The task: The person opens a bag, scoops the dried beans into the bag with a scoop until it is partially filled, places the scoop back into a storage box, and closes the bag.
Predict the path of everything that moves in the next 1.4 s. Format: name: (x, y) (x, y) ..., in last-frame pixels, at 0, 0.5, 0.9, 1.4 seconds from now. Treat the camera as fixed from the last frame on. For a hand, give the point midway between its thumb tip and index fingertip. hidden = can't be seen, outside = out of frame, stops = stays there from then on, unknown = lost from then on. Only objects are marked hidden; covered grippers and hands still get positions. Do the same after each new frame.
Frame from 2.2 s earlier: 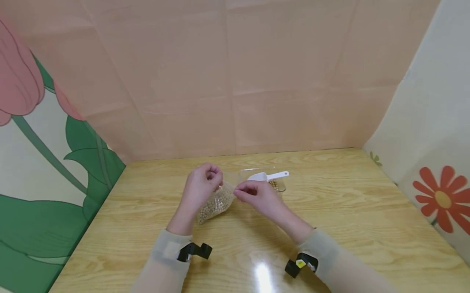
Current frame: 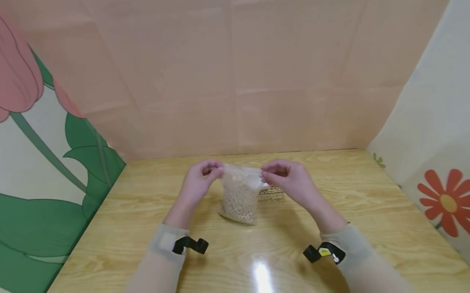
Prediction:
right hand: (271, 174) (275, 170) (270, 166) (243, 168)

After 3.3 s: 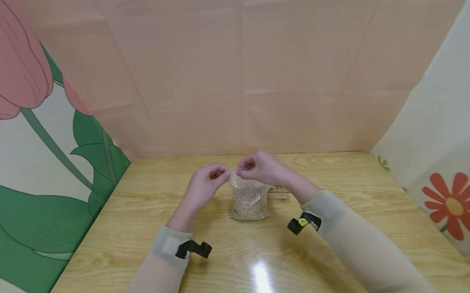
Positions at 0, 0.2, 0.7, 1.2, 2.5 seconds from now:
right hand: (246, 175) (248, 175) (253, 175) (257, 172) (268, 173)

